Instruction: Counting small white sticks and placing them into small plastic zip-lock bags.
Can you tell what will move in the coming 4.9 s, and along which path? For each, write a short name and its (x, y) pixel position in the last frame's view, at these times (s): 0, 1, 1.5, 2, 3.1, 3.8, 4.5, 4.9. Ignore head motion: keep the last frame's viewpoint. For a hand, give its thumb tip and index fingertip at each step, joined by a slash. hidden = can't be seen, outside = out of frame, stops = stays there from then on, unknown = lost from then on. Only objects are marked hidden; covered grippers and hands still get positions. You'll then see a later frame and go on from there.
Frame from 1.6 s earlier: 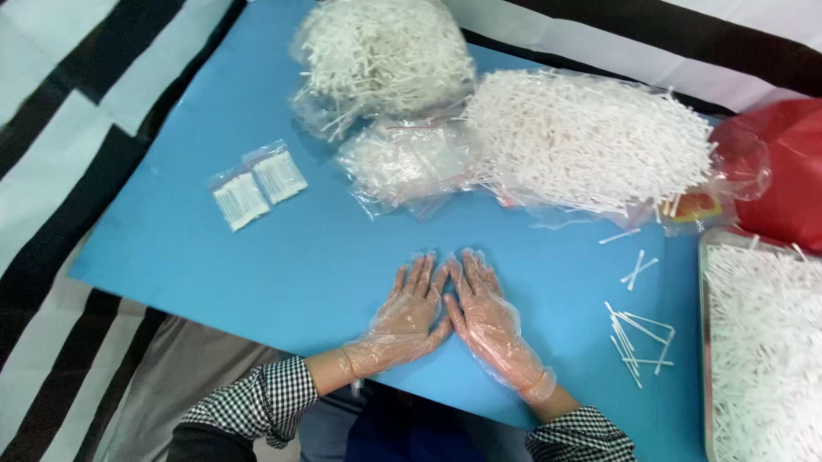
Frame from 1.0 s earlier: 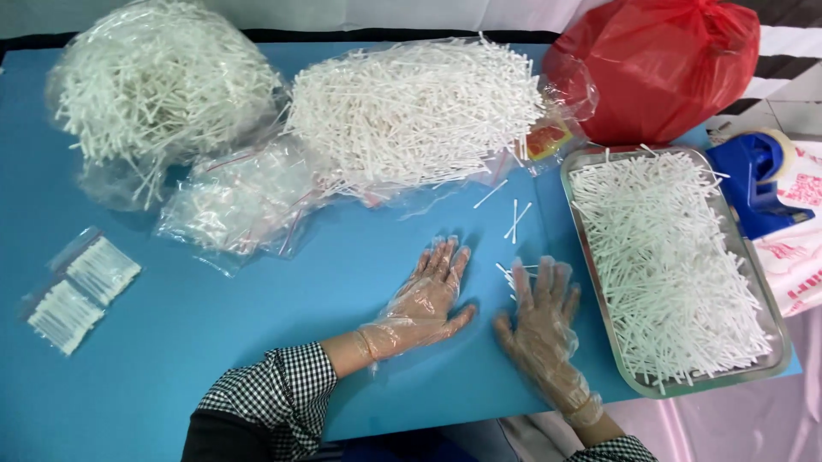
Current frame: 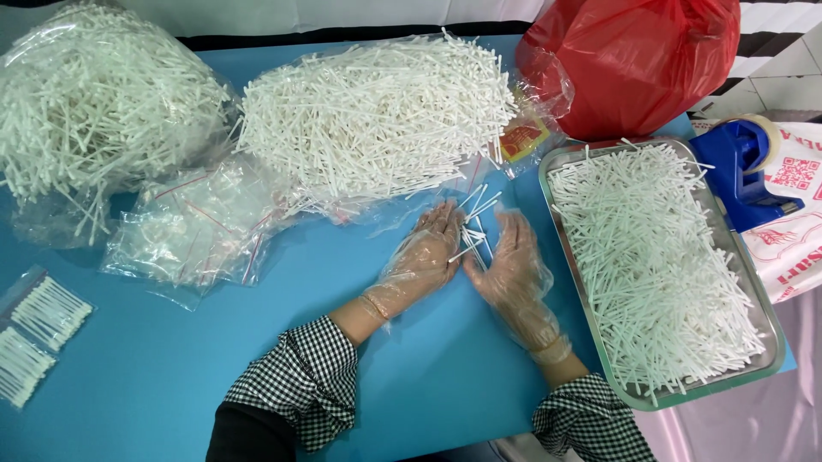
small bunch of white cotton swabs: (473, 244) (465, 248) (473, 239) (459, 258) (420, 252) (417, 258) (430, 289) (434, 287)
left hand: (458, 260)/(461, 213) (446, 250)/(460, 233) (459, 242)/(460, 214) (470, 265)/(481, 254) (421, 255)/(429, 252) (428, 254)/(439, 255) (439, 291)/(445, 298) (446, 299)/(448, 303)
right hand: (470, 257)/(499, 211) (475, 259)/(486, 254) (471, 256)/(468, 246) (454, 279)/(460, 285) (457, 256)/(454, 247) (438, 271)/(451, 263) (425, 282)/(417, 268) (425, 275)/(423, 255)

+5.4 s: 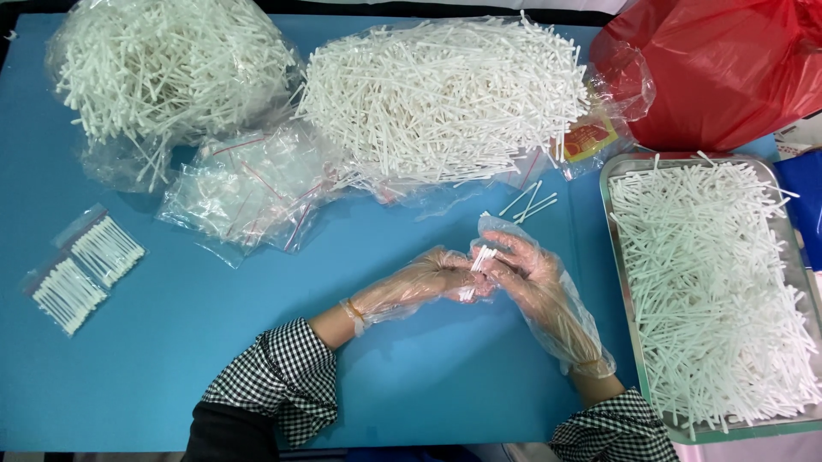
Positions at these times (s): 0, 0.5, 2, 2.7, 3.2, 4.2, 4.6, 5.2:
small bunch of white cotton swabs: (477, 272) (478, 269) (476, 260) (485, 267) (487, 265) (484, 286) (466, 245) (479, 264)
left hand: (493, 283)/(492, 293) (497, 277)/(494, 287) (486, 262)/(495, 269) (488, 274)/(502, 276) (488, 278)/(501, 283) (491, 288)/(505, 291) (467, 249)/(481, 255) (473, 258)/(480, 255)
right hand: (480, 264)/(480, 230) (485, 264)/(489, 236) (509, 262)/(518, 258) (484, 262)/(490, 241) (497, 259)/(492, 249) (486, 270)/(486, 255) (503, 267)/(516, 261) (480, 275)/(483, 247)

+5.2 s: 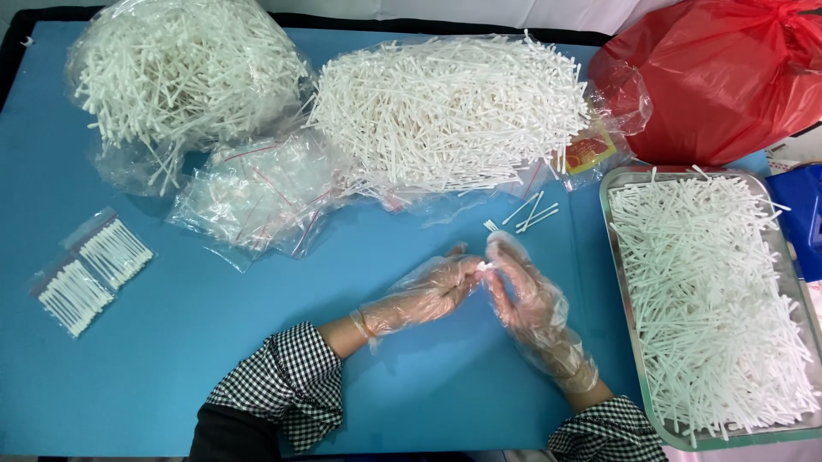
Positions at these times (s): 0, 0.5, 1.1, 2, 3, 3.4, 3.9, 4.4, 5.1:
small bunch of white cotton swabs: (483, 268) (473, 280) (366, 269) (376, 269) (382, 264) stops
small bunch of white cotton swabs: (521, 218) (521, 218) (521, 218) (521, 218) (523, 228) (515, 253) (521, 235) (519, 244) (515, 244)
left hand: (478, 262)/(485, 259) (477, 296)/(455, 312) (351, 266)/(343, 250) (356, 292)/(360, 252) (507, 241)/(511, 242) (496, 255)/(494, 262) (514, 247)/(510, 258) (515, 244)/(521, 243) (519, 246)/(524, 251)
right hand: (485, 277)/(489, 250) (467, 284)/(460, 261) (350, 242)/(342, 235) (385, 280)/(372, 253) (536, 236)/(526, 211) (527, 245)/(533, 243) (537, 240)/(542, 243) (529, 243)/(520, 251) (541, 229)/(529, 233)

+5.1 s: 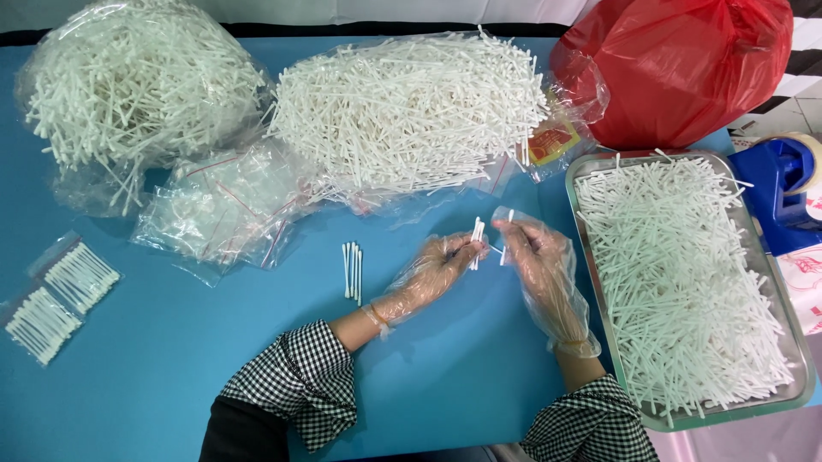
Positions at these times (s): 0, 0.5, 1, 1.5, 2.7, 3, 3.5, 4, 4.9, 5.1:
small bunch of white cotton swabs: (479, 241) (480, 259) (452, 277) (455, 285) (454, 252) (434, 245) (453, 270) (451, 266) (431, 290) (395, 280)
left hand: (482, 243)/(489, 248) (481, 266)/(491, 260) (459, 285)/(457, 291) (476, 294)/(466, 305) (455, 266)/(466, 270) (440, 248)/(455, 256) (448, 269)/(455, 274) (460, 265)/(470, 277) (426, 305)/(437, 294) (382, 294)/(372, 267)
right hand: (501, 225)/(492, 230) (495, 249)/(485, 221) (451, 279)/(439, 267) (452, 280)/(450, 252) (484, 261)/(490, 259) (443, 279)/(445, 274) (462, 275)/(459, 252) (439, 276)/(437, 253) (427, 284)/(419, 275) (389, 270)/(385, 252)

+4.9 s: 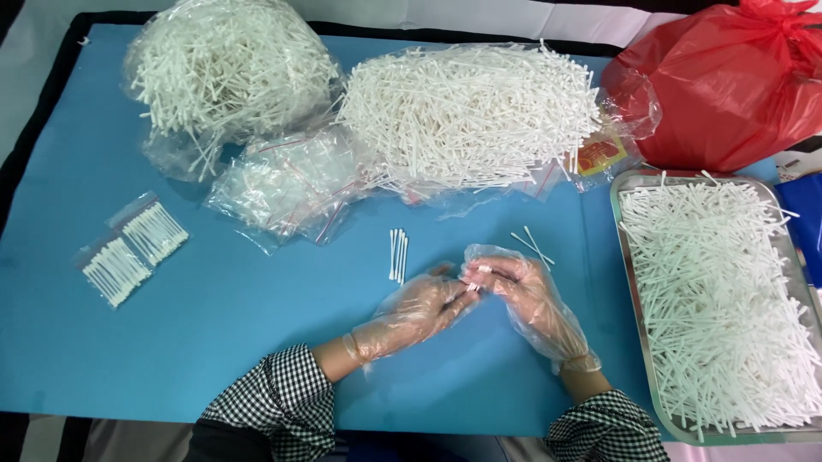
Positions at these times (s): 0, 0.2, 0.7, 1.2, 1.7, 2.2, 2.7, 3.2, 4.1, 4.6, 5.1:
small bunch of white cotton swabs: (478, 278) (442, 267) (404, 260) (399, 257) (409, 257) stops
left hand: (471, 293)/(481, 285) (431, 277)/(423, 252) (386, 271)/(382, 239) (379, 285)/(377, 243) (381, 275)/(375, 240) (486, 333)/(492, 290) (663, 316)/(696, 259) (717, 314)/(739, 245) (688, 276)/(699, 245) (699, 272)/(717, 239) (710, 274)/(726, 245)
right hand: (476, 271)/(468, 263) (437, 257)/(433, 241) (423, 243)/(412, 220) (407, 265)/(394, 220) (411, 267)/(398, 236) (488, 309)/(484, 268) (670, 303)/(723, 259) (697, 269)/(744, 246) (744, 274)/(789, 255) (756, 277)/(790, 234) (690, 278)/(741, 227)

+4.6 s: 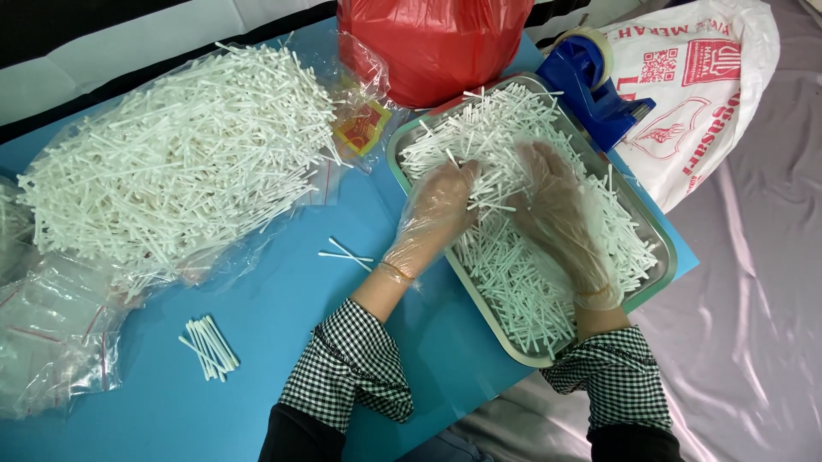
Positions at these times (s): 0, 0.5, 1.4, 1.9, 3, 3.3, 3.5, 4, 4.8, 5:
large handful of white cotton swabs: (496, 184) (483, 189) (366, 225) (334, 254) (312, 291) (326, 277) (327, 273) (318, 279) (316, 275) (320, 270)
left hand: (476, 211)/(475, 173) (483, 210)/(481, 177) (379, 232)/(367, 202) (349, 267)/(326, 236) (315, 372)/(270, 299) (336, 360)/(288, 301) (339, 338)/(298, 291) (318, 457)/(331, 329) (338, 334)/(309, 273) (346, 347)/(298, 271)
right hand: (510, 199)/(515, 145) (470, 222)/(483, 154) (397, 205)/(381, 186) (362, 250)/(347, 222) (371, 282)/(354, 218) (402, 267)/(392, 220) (398, 249)/(387, 224) (380, 294)/(358, 235) (345, 248)/(359, 215) (351, 254)/(377, 224)

